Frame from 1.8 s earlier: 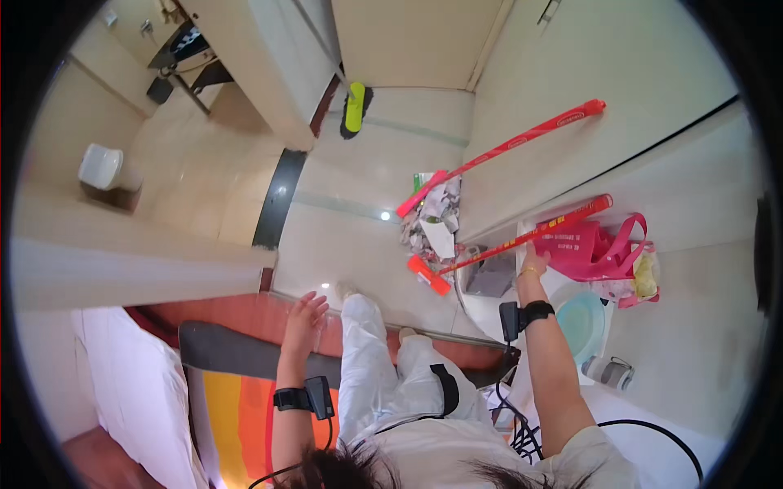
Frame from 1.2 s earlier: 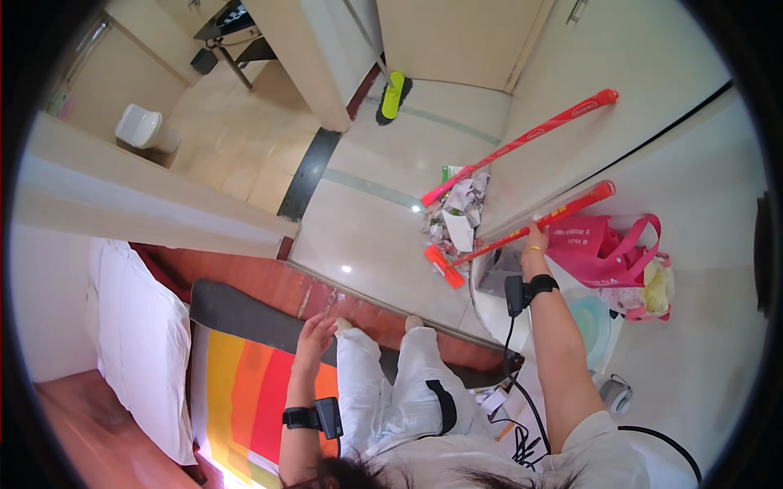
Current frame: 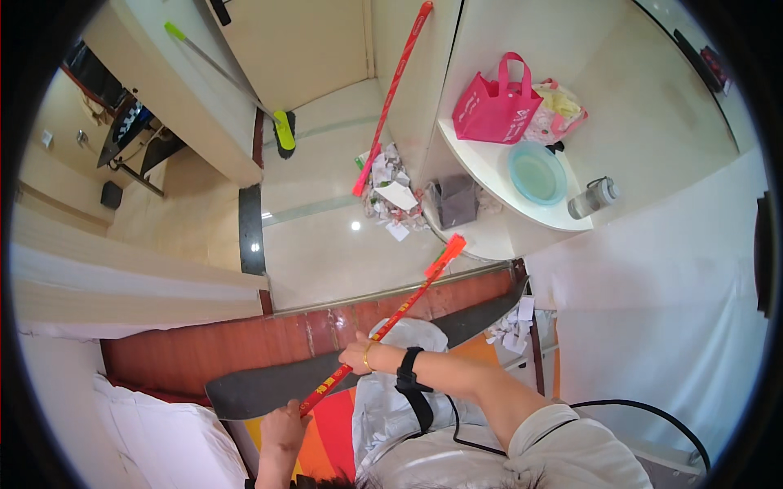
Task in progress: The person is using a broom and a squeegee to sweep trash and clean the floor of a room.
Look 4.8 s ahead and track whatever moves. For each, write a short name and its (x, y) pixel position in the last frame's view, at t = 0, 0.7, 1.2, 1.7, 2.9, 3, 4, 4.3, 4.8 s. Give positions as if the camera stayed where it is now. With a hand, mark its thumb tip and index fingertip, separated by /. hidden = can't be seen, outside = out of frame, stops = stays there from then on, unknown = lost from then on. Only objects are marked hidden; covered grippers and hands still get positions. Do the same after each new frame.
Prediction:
red squeegee mop with orange head: (394, 319) (396, 323) (420, 342) (415, 327) (442, 332) (443, 334) (402, 353) (378, 368) (365, 346)
left hand: (310, 420)/(295, 410) (329, 435)/(324, 429) (365, 438)/(353, 429) (387, 416)/(386, 419) (402, 405)/(392, 398) (403, 406)/(393, 399) (384, 432)/(379, 431) (384, 453)/(374, 447) (390, 389)/(379, 368)
right hand: (356, 368)/(352, 367) (362, 379)/(359, 370) (396, 385)/(392, 383) (396, 363)/(396, 362) (415, 361)/(415, 363) (417, 361)/(417, 362) (395, 381)/(391, 381) (382, 396)/(376, 393) (378, 346)/(368, 343)

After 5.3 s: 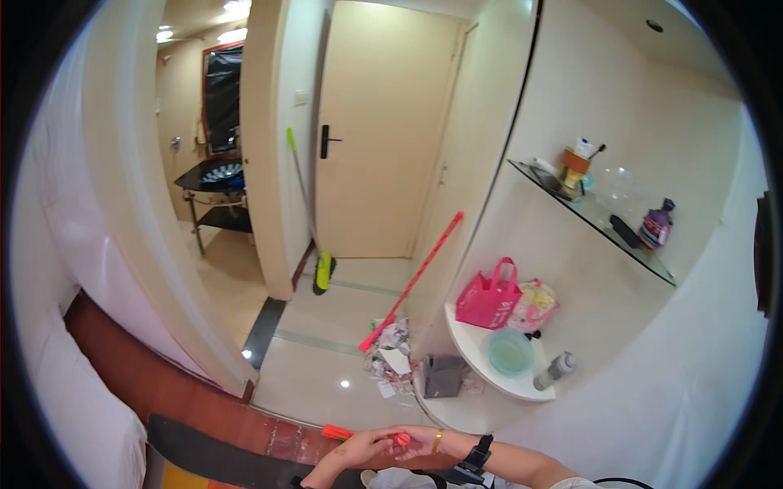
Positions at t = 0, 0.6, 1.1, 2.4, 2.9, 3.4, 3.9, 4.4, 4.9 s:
red squeegee mop with orange head: (355, 434) (379, 476) (398, 470) (397, 449) (395, 447) (389, 446) (353, 441) (343, 441) (334, 438)
left hand: (390, 445)/(398, 434) (415, 485)/(421, 477) (461, 487)/(470, 479) (463, 468)/(460, 451) (463, 464)/(457, 448) (461, 463)/(461, 455) (430, 459)/(424, 449) (410, 456)/(403, 448) (395, 449)/(388, 440)
right hand: (390, 426)/(381, 439) outside outside/(493, 485) (480, 463)/(468, 450) (477, 460)/(466, 448) (472, 461)/(461, 450) (430, 457)/(424, 448) (409, 456)/(404, 449) (397, 449)/(385, 439)

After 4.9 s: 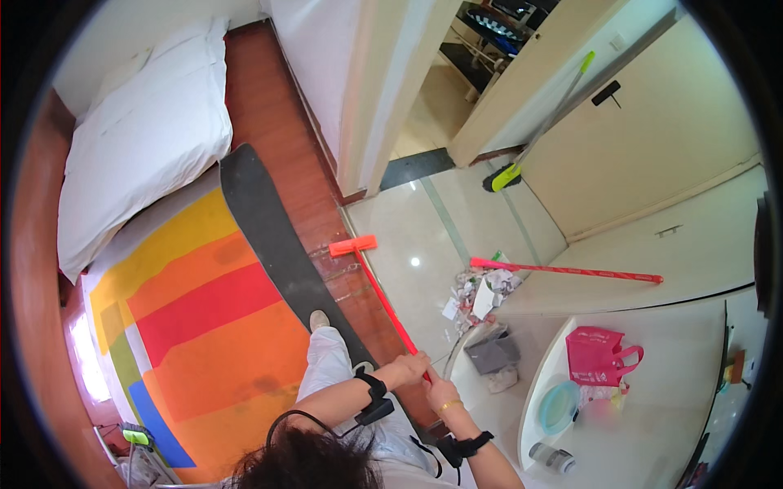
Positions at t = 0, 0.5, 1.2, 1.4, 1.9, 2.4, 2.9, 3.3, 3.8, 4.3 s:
red squeegee mop with orange head: (391, 315) (389, 319) (366, 287) (367, 283) (368, 280) (365, 281) (367, 285) (362, 288) (340, 263) (327, 238)
left hand: (420, 376)/(425, 363) (425, 382)/(426, 376) (399, 352)/(403, 337) (397, 343)/(401, 331) (402, 346)/(406, 331) (399, 356)/(404, 343) (407, 361)/(410, 352) (404, 362)/(406, 354) (377, 329)/(380, 323) (362, 299)/(368, 284)
right hand: (426, 383)/(428, 364) (428, 392)/(430, 373) (401, 356)/(404, 337) (401, 351)/(405, 331) (405, 350)/(409, 330) (397, 356)/(409, 336) (409, 367)/(414, 344) (405, 372)/(412, 347) (378, 335)/(384, 316) (364, 303)/(368, 286)

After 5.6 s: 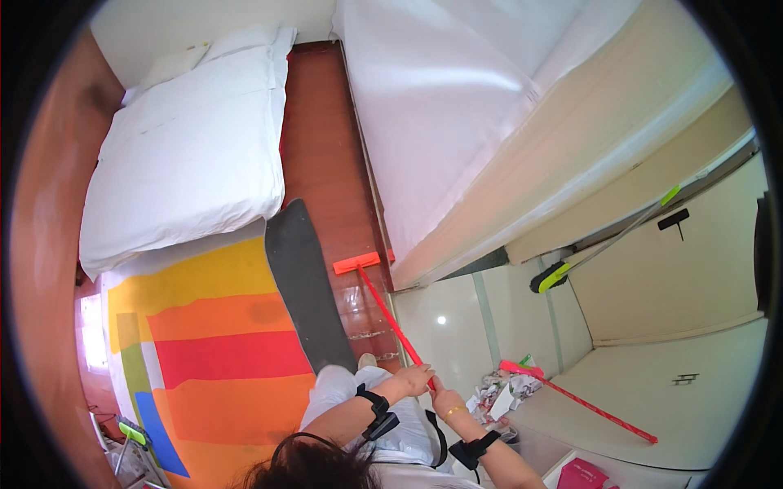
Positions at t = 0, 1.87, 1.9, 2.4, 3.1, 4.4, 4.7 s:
red squeegee mop with orange head: (394, 325) (352, 286) (352, 286) (350, 280) (346, 263) (345, 253) (349, 248)
left hand: (424, 388)/(431, 371) (355, 364)/(366, 358) (354, 364)/(366, 358) (352, 362)/(369, 358) (354, 336)/(360, 330) (357, 315)/(361, 314) (366, 309)/(371, 307)
right hand: (430, 389)/(435, 374) (358, 376)/(372, 363) (358, 376)/(372, 363) (357, 370)/(370, 355) (351, 333)/(362, 320) (351, 324)/(364, 311) (364, 313)/(375, 302)

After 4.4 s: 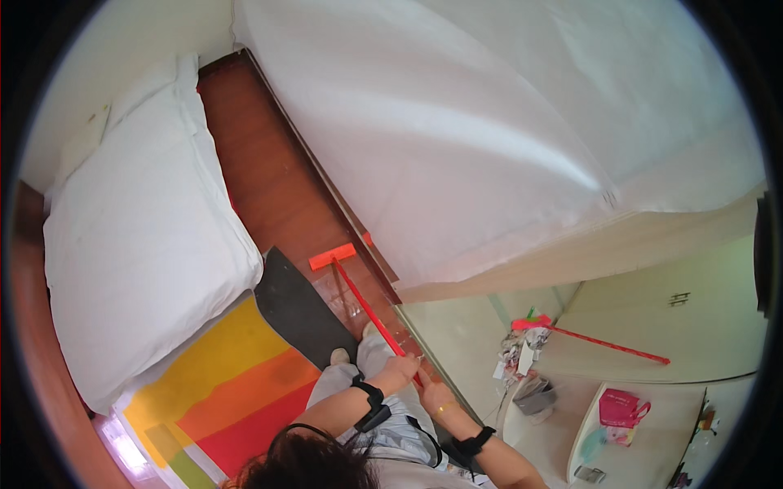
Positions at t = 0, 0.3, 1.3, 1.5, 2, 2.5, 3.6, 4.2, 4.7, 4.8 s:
red squeegee mop with orange head: (373, 318) (377, 312) (356, 239) (339, 216) (316, 211) (318, 215) (339, 236) (338, 238) (324, 223) (322, 221)
left hand: (410, 369)/(411, 365) (417, 362)/(419, 356) (403, 287)/(404, 286) (384, 264)/(388, 262) (358, 260)/(359, 266) (356, 262)/(356, 267) (383, 287)/(384, 289) (379, 299)/(380, 295) (366, 279)/(369, 277) (367, 277)/(368, 275)
right hand: (418, 387)/(422, 369) (428, 376)/(430, 359) (410, 295)/(412, 273) (393, 267)/(393, 251) (362, 263)/(364, 246) (366, 275)/(366, 257) (394, 298)/(395, 280) (395, 306)/(393, 286) (380, 288)/(379, 267) (378, 286)/(377, 265)

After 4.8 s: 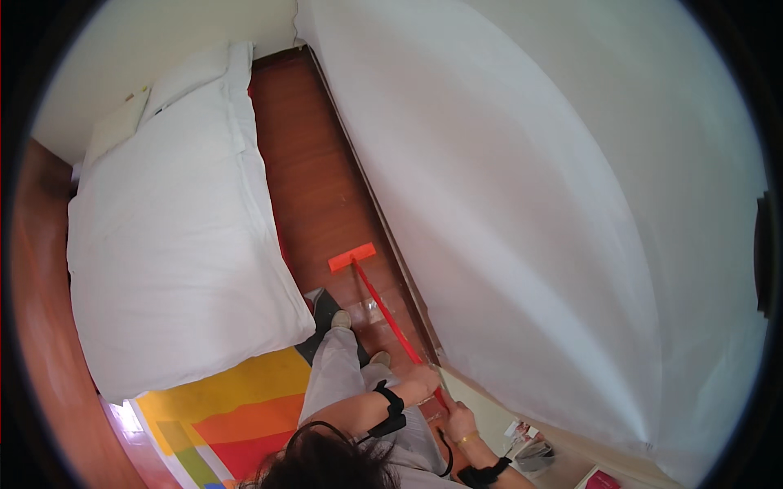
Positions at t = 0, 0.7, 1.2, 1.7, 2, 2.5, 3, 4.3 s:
red squeegee mop with orange head: (390, 320) (355, 258) (348, 251) (355, 251) (358, 249) (369, 255) (375, 236) (308, 111)
left hand: (427, 384)/(428, 381) (392, 323)/(395, 321) (389, 316)/(392, 313) (393, 312)/(398, 308) (392, 308)/(394, 306) (410, 318)/(414, 312) (413, 296)/(415, 287) (336, 141)/(340, 132)
right hand: (441, 407)/(444, 388) (398, 343)/(400, 320) (392, 331)/(398, 314) (402, 331)/(405, 312) (397, 322)/(401, 310) (417, 330)/(418, 312) (421, 305)/(422, 287) (336, 138)/(341, 132)

